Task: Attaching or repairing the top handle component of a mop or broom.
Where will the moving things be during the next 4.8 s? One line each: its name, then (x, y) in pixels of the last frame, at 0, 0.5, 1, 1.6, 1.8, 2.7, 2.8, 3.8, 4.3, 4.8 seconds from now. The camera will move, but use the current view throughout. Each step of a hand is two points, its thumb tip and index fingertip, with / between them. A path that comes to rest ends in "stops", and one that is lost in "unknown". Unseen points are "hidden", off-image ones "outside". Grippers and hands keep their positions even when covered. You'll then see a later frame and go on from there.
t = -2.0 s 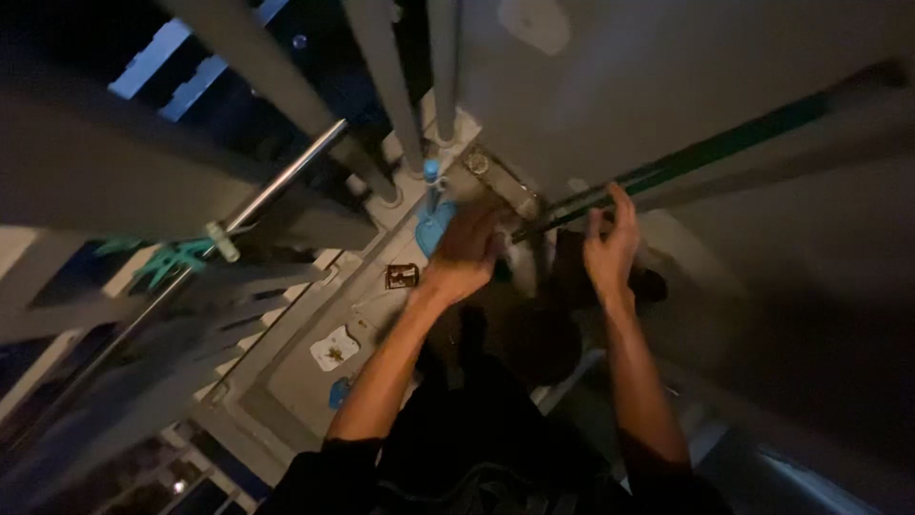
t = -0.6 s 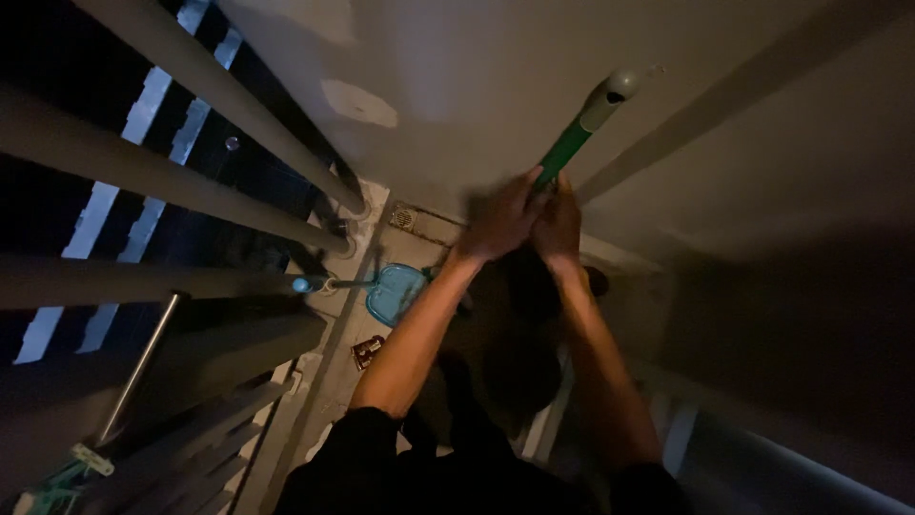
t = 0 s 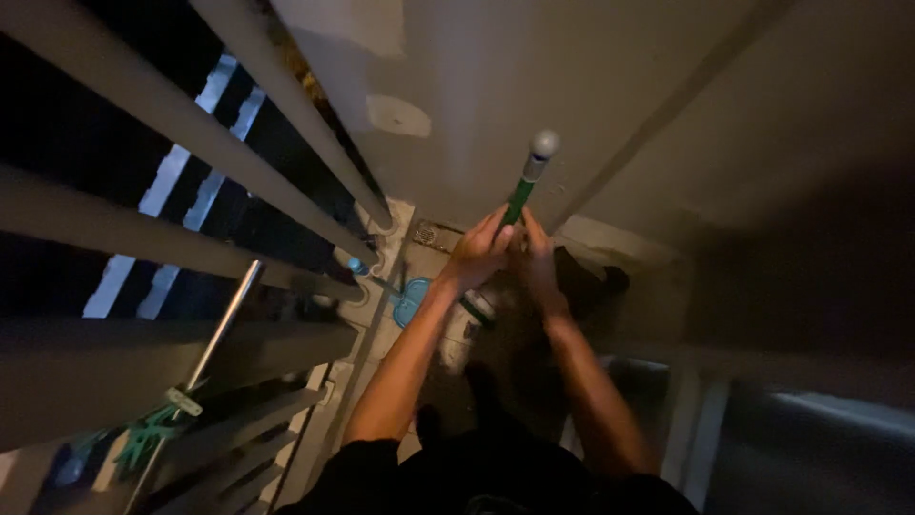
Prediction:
green broom with gray handle cap: (509, 223) (480, 255) (456, 311) (401, 410) (372, 435) outside outside outside (181, 476) (168, 461)
left hand: (508, 227)/(510, 203) (480, 256)/(476, 245) (444, 334)/(444, 316) (366, 456)/(358, 435) (338, 497)/(316, 479) outside outside outside outside outside
right hand: (510, 229)/(522, 206) (486, 263)/(486, 253) (462, 332)/(460, 319) (402, 444)/(385, 431) (364, 483)/(347, 470) outside outside outside outside outside/(100, 507)

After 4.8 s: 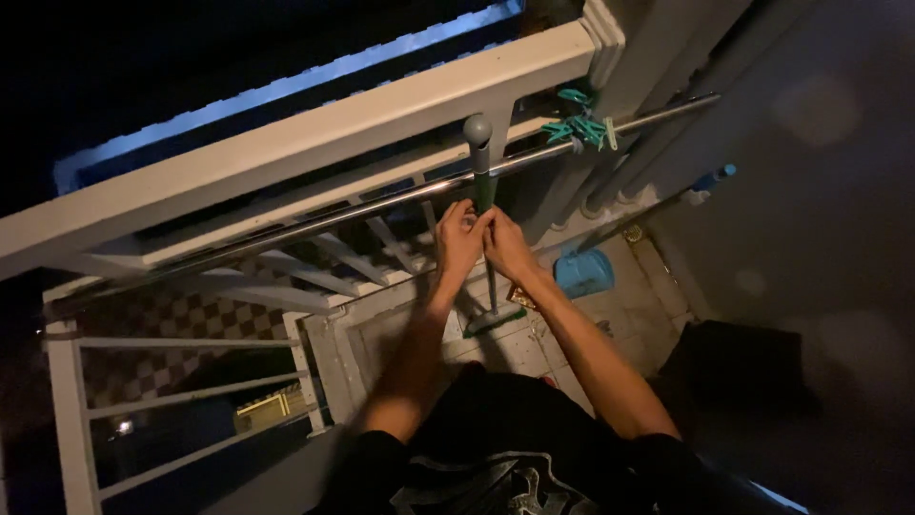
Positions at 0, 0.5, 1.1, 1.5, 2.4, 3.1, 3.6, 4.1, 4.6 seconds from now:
green broom with gray handle cap: (485, 219) (478, 208) (497, 248) stops
blue long-handled dustpan: (583, 272) (583, 272) (583, 272) (583, 272) (583, 272) (583, 272) (583, 272) (788, 249) (780, 251)
left hand: (491, 211)/(475, 201) (481, 209)/(468, 184) (481, 240)/(467, 214) (494, 291)/(488, 267) (654, 362)/(650, 329) (735, 325)/(734, 296) (790, 248)/(779, 226) (823, 205)/(800, 187) (820, 201)/(795, 184)
right hand: (485, 225)/(483, 206) (472, 225)/(488, 184) (488, 250)/(506, 213) (514, 299)/(528, 262) (653, 367)/(677, 328) (743, 324)/(762, 293) (771, 255)/(784, 219) (791, 208)/(804, 174) (794, 197)/(797, 176)

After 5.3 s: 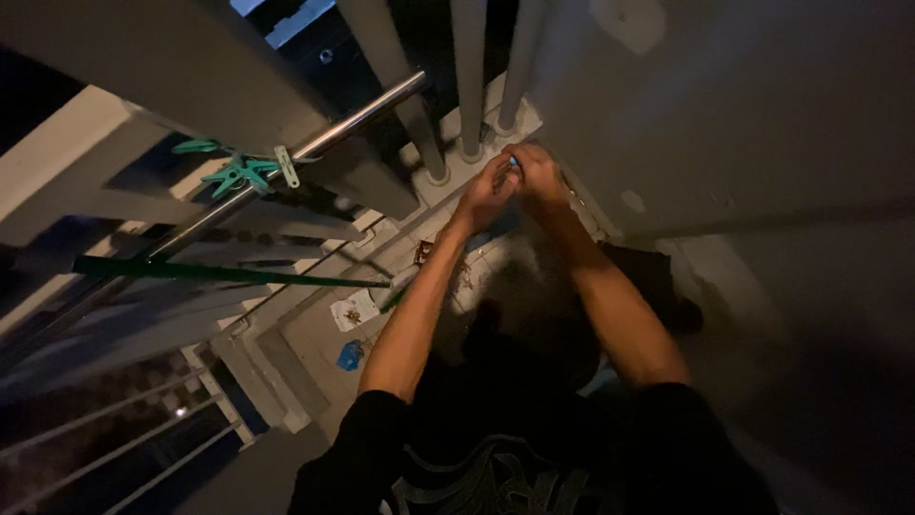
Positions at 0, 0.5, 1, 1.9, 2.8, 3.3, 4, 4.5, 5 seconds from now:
blue long-handled dustpan: (499, 225) (515, 229) (550, 232) (587, 232) (590, 241) (596, 246) (529, 234) stops
left hand: (515, 177)/(510, 152) (553, 178)/(547, 151) (602, 180)/(597, 153) (674, 198)/(671, 170) (664, 205)/(667, 188) (662, 198)/(654, 180) (521, 252)/(523, 219) (464, 303)/(464, 272) (367, 343)/(367, 319)
right hand: (510, 166)/(507, 150) (545, 167)/(547, 149) (595, 167)/(607, 151) (668, 177)/(678, 169) (666, 188)/(668, 184) (651, 193)/(671, 166) (586, 227)/(616, 197) (481, 288)/(491, 255) (363, 345)/(361, 313)

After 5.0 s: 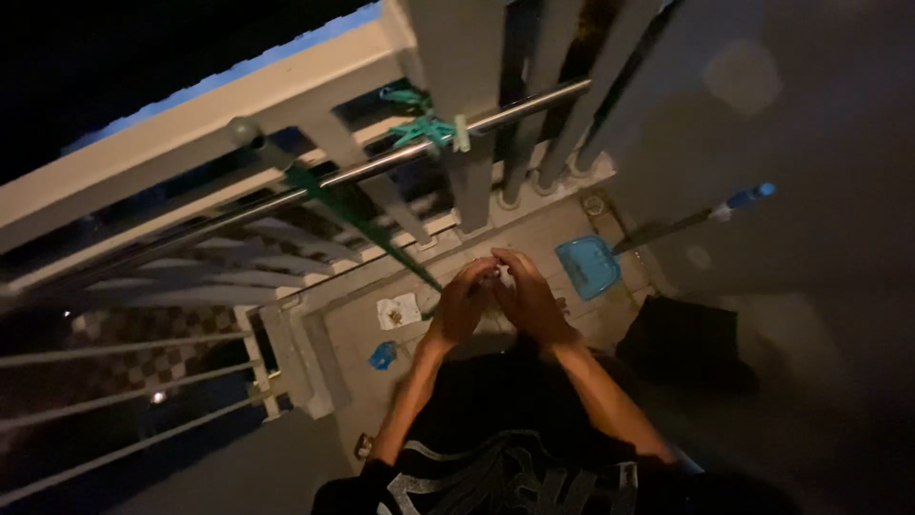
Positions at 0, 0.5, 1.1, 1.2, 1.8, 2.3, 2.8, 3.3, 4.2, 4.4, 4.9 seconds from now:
green broom with gray handle cap: (357, 222) (357, 222) (377, 210) (377, 204) (402, 227) (419, 269) (435, 297) (440, 301) (454, 280) (453, 280) (447, 288)
left hand: (487, 282)/(491, 261) (380, 273)/(385, 252) (354, 226)/(340, 195) (359, 229)/(347, 193) (390, 246)/(388, 227) (410, 286)/(414, 265) (426, 301)/(427, 282) (436, 308)/(434, 282) (456, 296)/(453, 275) (458, 294)/(449, 282) (452, 297)/(447, 284)
right hand: (490, 279)/(496, 249) (379, 276)/(379, 244) (331, 201)/(335, 158) (323, 201)/(330, 156) (346, 229)/(358, 205) (359, 284)/(364, 257) (363, 323)/(374, 307) (382, 351)/(386, 323) (426, 309)/(415, 296) (424, 306)/(417, 297) (416, 320)/(411, 305)

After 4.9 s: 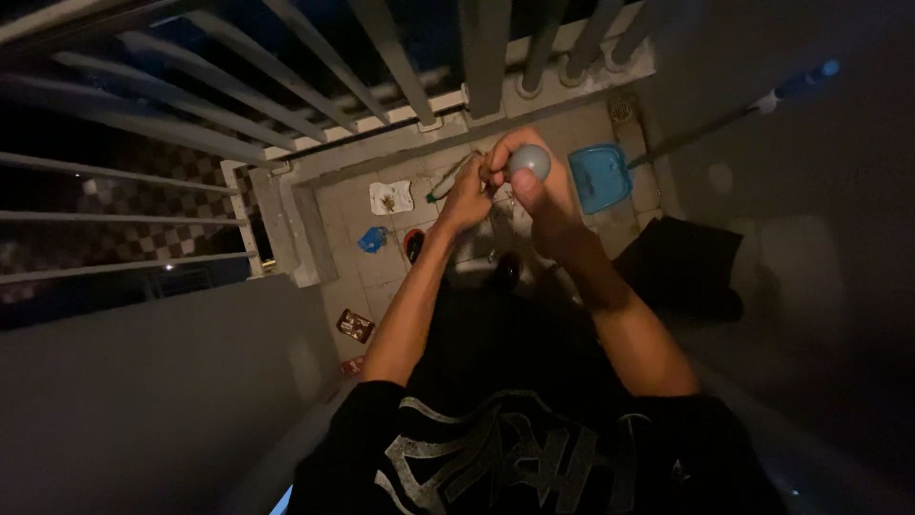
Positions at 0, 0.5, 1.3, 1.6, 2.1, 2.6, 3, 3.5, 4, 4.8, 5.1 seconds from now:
green broom with gray handle cap: (490, 173) (503, 180) (483, 193) (471, 189) (479, 194) (499, 197) (519, 200) (519, 198) (532, 178) (565, 179) (545, 188)
left hand: (498, 183)/(494, 168) (506, 192)/(510, 166) (497, 200)/(495, 180) (487, 194)/(484, 181) (493, 201)/(489, 179) (511, 207)/(516, 190) (530, 206)/(532, 186) (531, 203)/(536, 186) (535, 186)/(552, 167) (574, 184)/(581, 174) (551, 189)/(560, 177)
right hand: (521, 177)/(499, 166) (524, 179)/(505, 170) (528, 197)/(477, 192) (518, 192)/(477, 197) (530, 204)/(493, 210) (568, 188)/(522, 213) (583, 191)/(541, 215) (589, 186)/(539, 210) (621, 175)/(564, 189) (657, 170)/(597, 188) (627, 173)/(575, 205)

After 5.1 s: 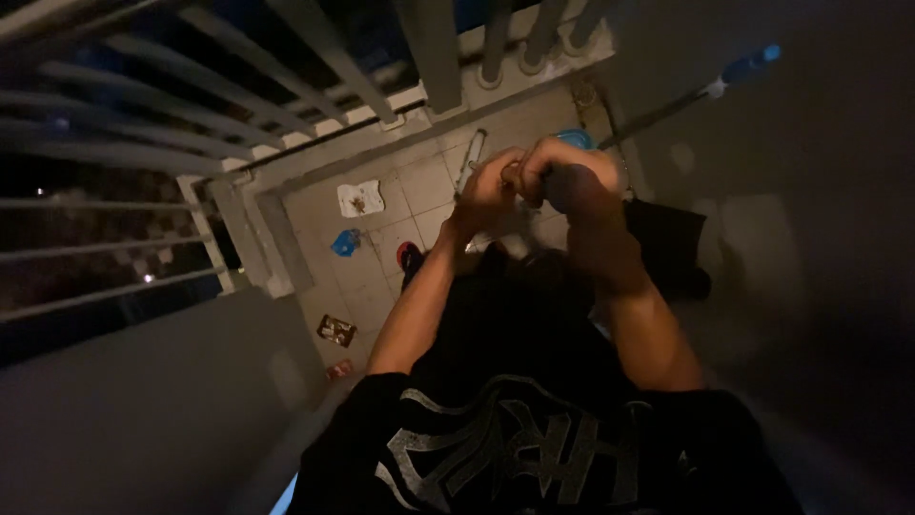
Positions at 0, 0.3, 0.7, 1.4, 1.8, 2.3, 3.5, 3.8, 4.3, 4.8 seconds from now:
green broom with gray handle cap: (512, 176) (478, 195) (461, 213) (447, 212) (444, 207) (454, 216) (485, 206) (487, 204) (478, 206) (466, 205)
left hand: (521, 174)/(530, 162) (498, 194)/(499, 181) (478, 213)/(481, 201) (476, 215)/(484, 215) (472, 208)/(481, 204) (472, 209)/(483, 202) (502, 206)/(509, 199) (505, 201)/(509, 196) (501, 205)/(510, 203) (504, 202)/(501, 207)
right hand: (581, 161)/(538, 194) (546, 185)/(524, 221) (530, 187)/(486, 231) (456, 188)/(404, 193) (434, 204)/(395, 203) (440, 234)/(442, 235) (530, 168)/(502, 212) (537, 176)/(504, 216) (511, 183)/(497, 226) (483, 195)/(483, 226)

